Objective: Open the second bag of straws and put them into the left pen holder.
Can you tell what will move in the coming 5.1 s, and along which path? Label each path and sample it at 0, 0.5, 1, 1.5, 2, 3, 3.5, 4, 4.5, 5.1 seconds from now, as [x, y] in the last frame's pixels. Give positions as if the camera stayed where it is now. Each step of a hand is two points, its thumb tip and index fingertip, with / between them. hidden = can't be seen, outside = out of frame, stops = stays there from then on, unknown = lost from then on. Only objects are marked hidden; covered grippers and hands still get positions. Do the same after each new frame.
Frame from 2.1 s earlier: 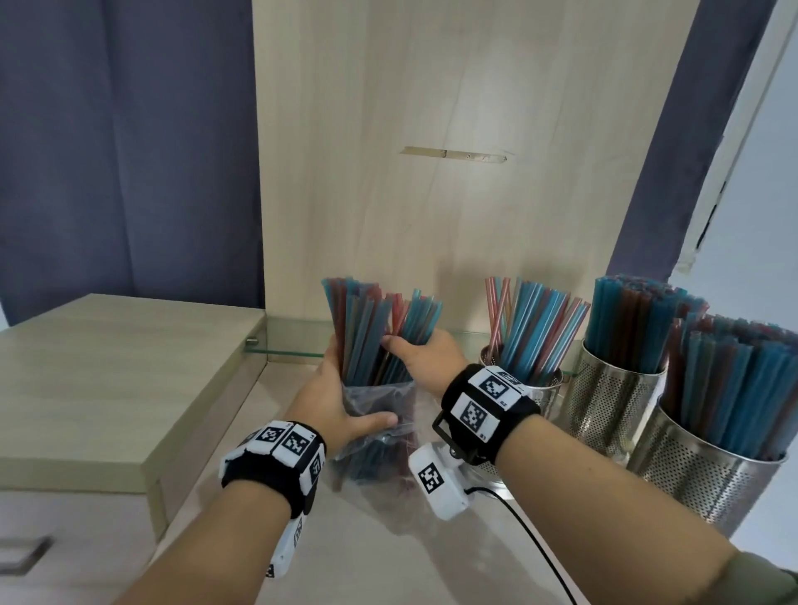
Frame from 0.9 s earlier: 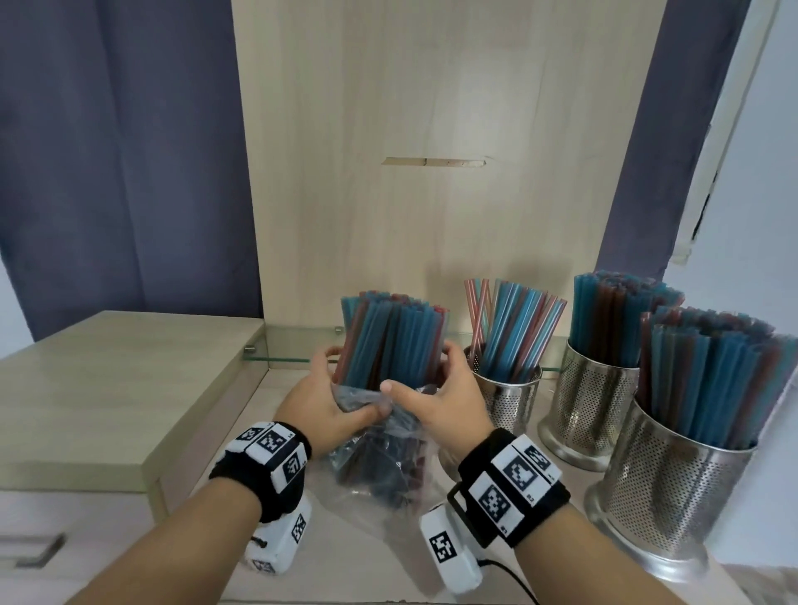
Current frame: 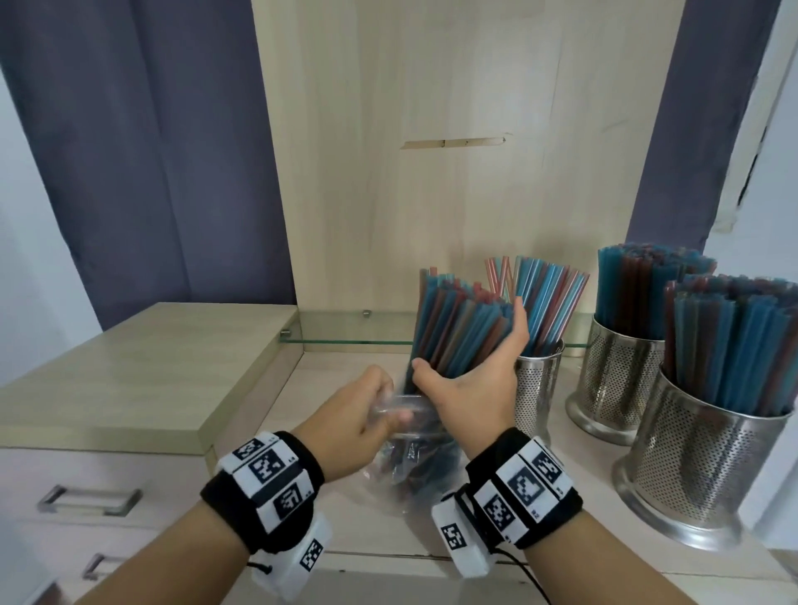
clear plastic bag of straws: [430, 399] [431, 399] [414, 400] [385, 371] [379, 379] [376, 374] [372, 372] [375, 374] [382, 375] [385, 372]
bunch of blue and red straws: hidden hidden hidden hidden hidden [422, 310] [435, 270] [500, 209] [549, 249] [519, 318]
left hand: [418, 414]/[390, 406] [389, 370]/[381, 348] [442, 444]/[402, 340] [420, 401]/[365, 322] [415, 401]/[354, 326] [412, 389]/[355, 335] [410, 386]/[354, 336] [407, 380]/[360, 333] stops
right hand: [416, 363]/[517, 294] [395, 380]/[494, 304] [402, 367]/[444, 317] [380, 334]/[406, 300] [391, 325]/[399, 315] [401, 280]/[398, 288] [425, 234]/[422, 229] [501, 147]/[507, 136] [542, 192]/[547, 184] [495, 278]/[522, 253]

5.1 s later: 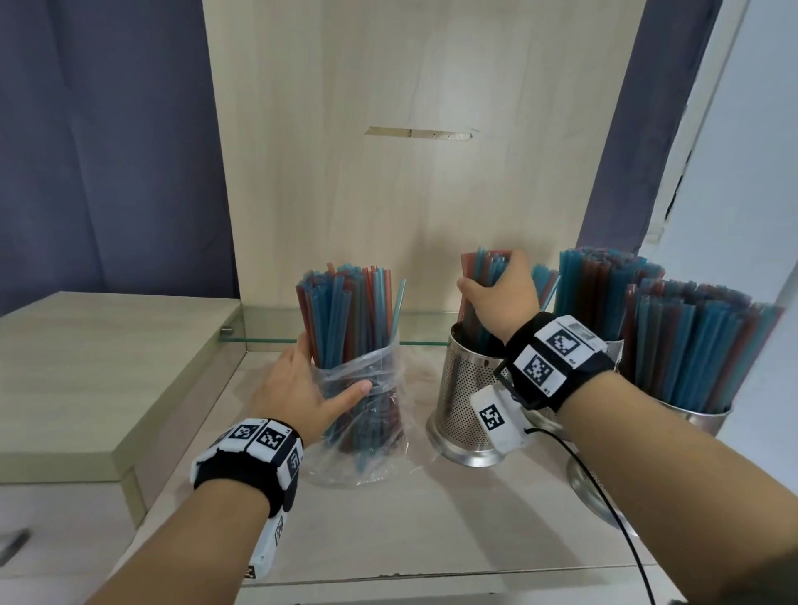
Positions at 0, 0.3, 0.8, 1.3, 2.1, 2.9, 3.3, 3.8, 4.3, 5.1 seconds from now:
clear plastic bag of straws: [357, 377] [357, 376] [372, 378] [385, 357] [389, 370] [384, 379] stops
perforated metal pen holder: [469, 399] [469, 399] [486, 398] [486, 390] [491, 386] [489, 383] [490, 384] [488, 385] [494, 391] [498, 391]
bunch of blue and red straws: hidden hidden hidden hidden hidden [300, 303] [296, 257] [349, 116] [442, 267] [461, 311]
left hand: [369, 382]/[324, 331] [369, 383]/[325, 332] [371, 383]/[324, 331] [366, 355]/[323, 318] [337, 304]/[301, 335] [316, 262]/[319, 281] [287, 180]/[299, 202] outside/[338, 39] [456, 194]/[452, 228] [469, 271]/[427, 238]
right hand: [464, 276]/[491, 252] [476, 275]/[525, 219] [460, 368]/[507, 331] [441, 376]/[492, 323] stops

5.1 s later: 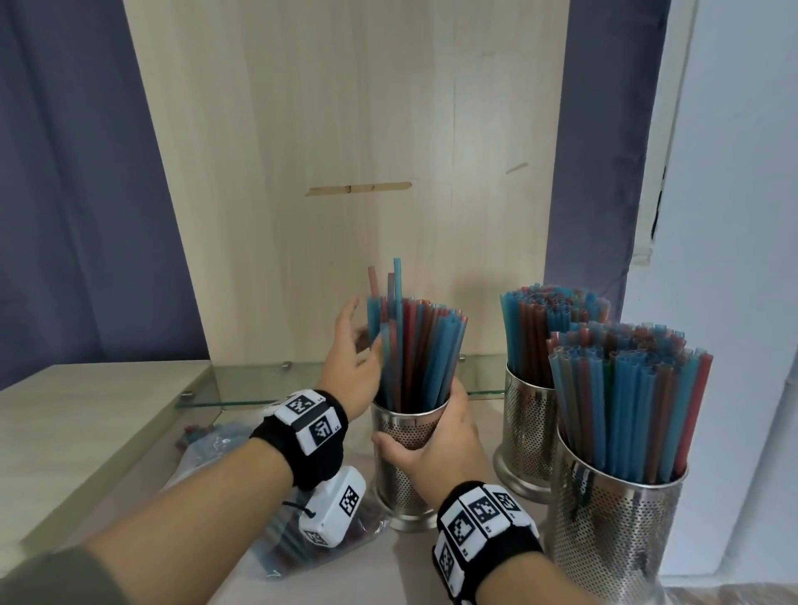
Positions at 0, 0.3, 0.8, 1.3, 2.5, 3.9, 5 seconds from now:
clear plastic bag of straws: [284, 530] [284, 530] [260, 506] [236, 518] [226, 445] [251, 453] [251, 453]
bunch of blue and red straws: hidden hidden hidden hidden hidden [250, 367] [331, 279]
left hand: [388, 327]/[356, 294] [267, 352]/[234, 358] [260, 411]/[203, 451] [264, 466]/[206, 435] [293, 389]/[243, 322] [260, 323]/[249, 341] [302, 174]/[309, 209]

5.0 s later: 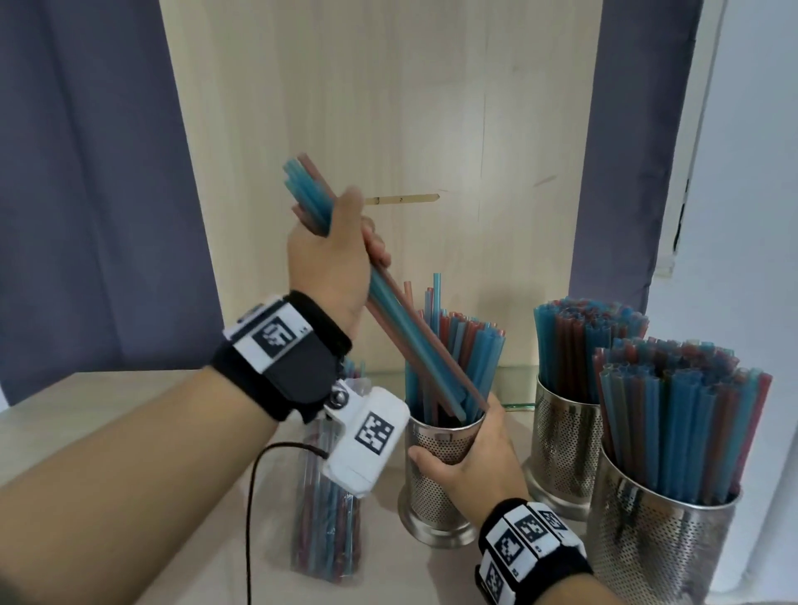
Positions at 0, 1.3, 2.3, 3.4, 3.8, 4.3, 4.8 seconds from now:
clear plastic bag of straws: [324, 499] [324, 499] [331, 473] [336, 501] stops
bunch of blue and red straws: hidden hidden hidden [291, 373] [267, 329] [253, 249] [388, 278]
left hand: [354, 190]/[363, 224] [416, 297]/[399, 286] [342, 369]/[309, 397] [298, 329]/[306, 338] [259, 249]/[259, 253] [195, 142]/[206, 163] [361, 161]/[362, 183]

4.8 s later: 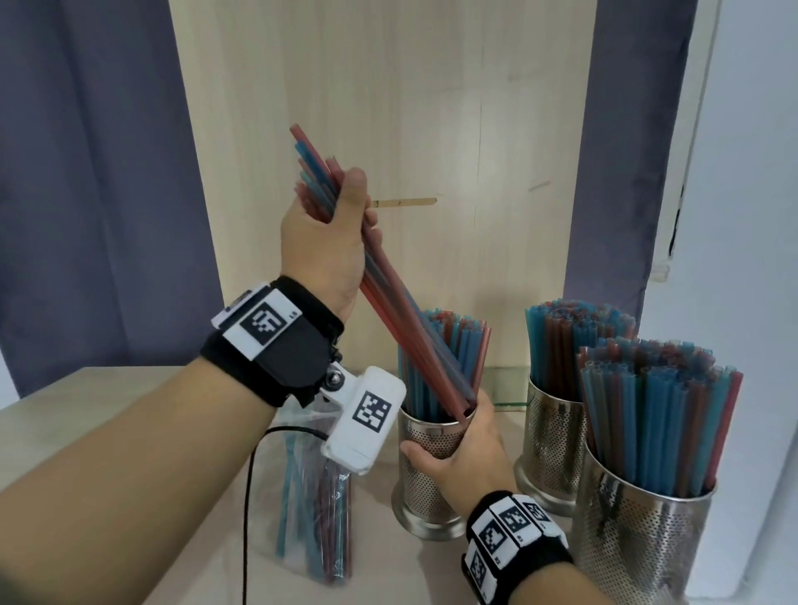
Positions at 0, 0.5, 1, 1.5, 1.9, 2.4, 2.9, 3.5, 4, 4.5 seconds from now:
clear plastic bag of straws: [314, 489] [314, 489] [314, 489] [314, 489] [314, 489] [314, 489] [314, 489] [314, 489] [307, 459] [327, 456]
bunch of blue and red straws: [380, 277] [386, 293] [395, 322] [408, 353] [412, 378] [413, 375] hidden hidden hidden hidden
left hand: [356, 167]/[357, 187] [380, 199]/[364, 206] [398, 251]/[381, 251] [421, 286]/[406, 283] [435, 334]/[417, 323] [432, 338]/[416, 277] [385, 317]/[377, 278] [301, 363]/[285, 369] [335, 392]/[281, 403] [349, 392]/[302, 373]

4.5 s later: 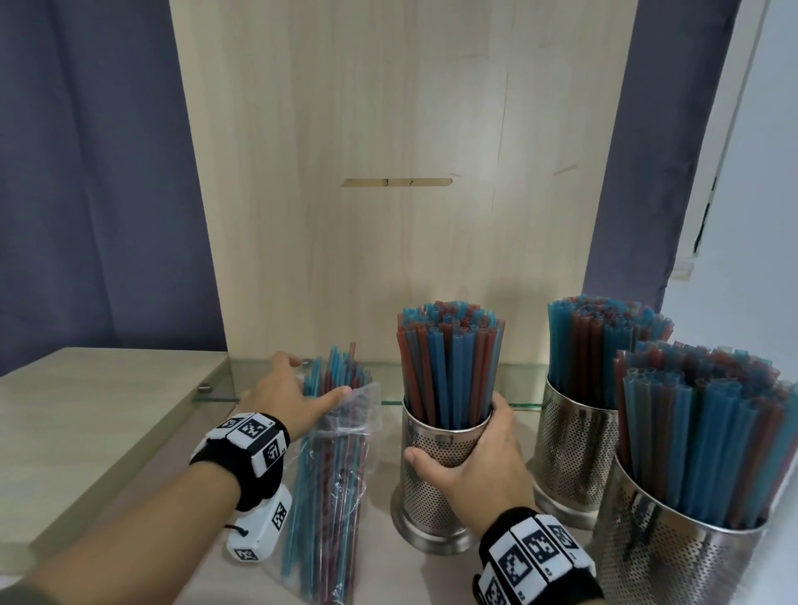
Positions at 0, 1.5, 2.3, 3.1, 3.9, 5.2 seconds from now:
clear plastic bag of straws: [329, 474] [333, 478] [325, 512] stops
perforated metal pen holder: [441, 479] [443, 478] [441, 478] [437, 495] [449, 490] [445, 486]
bunch of blue and red straws: hidden [299, 410] [274, 270] [278, 230] [374, 282] [429, 361]
left hand: [350, 387]/[299, 364] [323, 373]/[309, 376] [262, 175]/[258, 187] [286, 91]/[264, 110] [343, 160]/[334, 182] [454, 313]/[440, 300]
right hand: [408, 458]/[474, 385] [409, 457]/[474, 387] [409, 457]/[475, 387] [393, 396]/[526, 322] [445, 405]/[461, 385] [414, 469]/[470, 390]

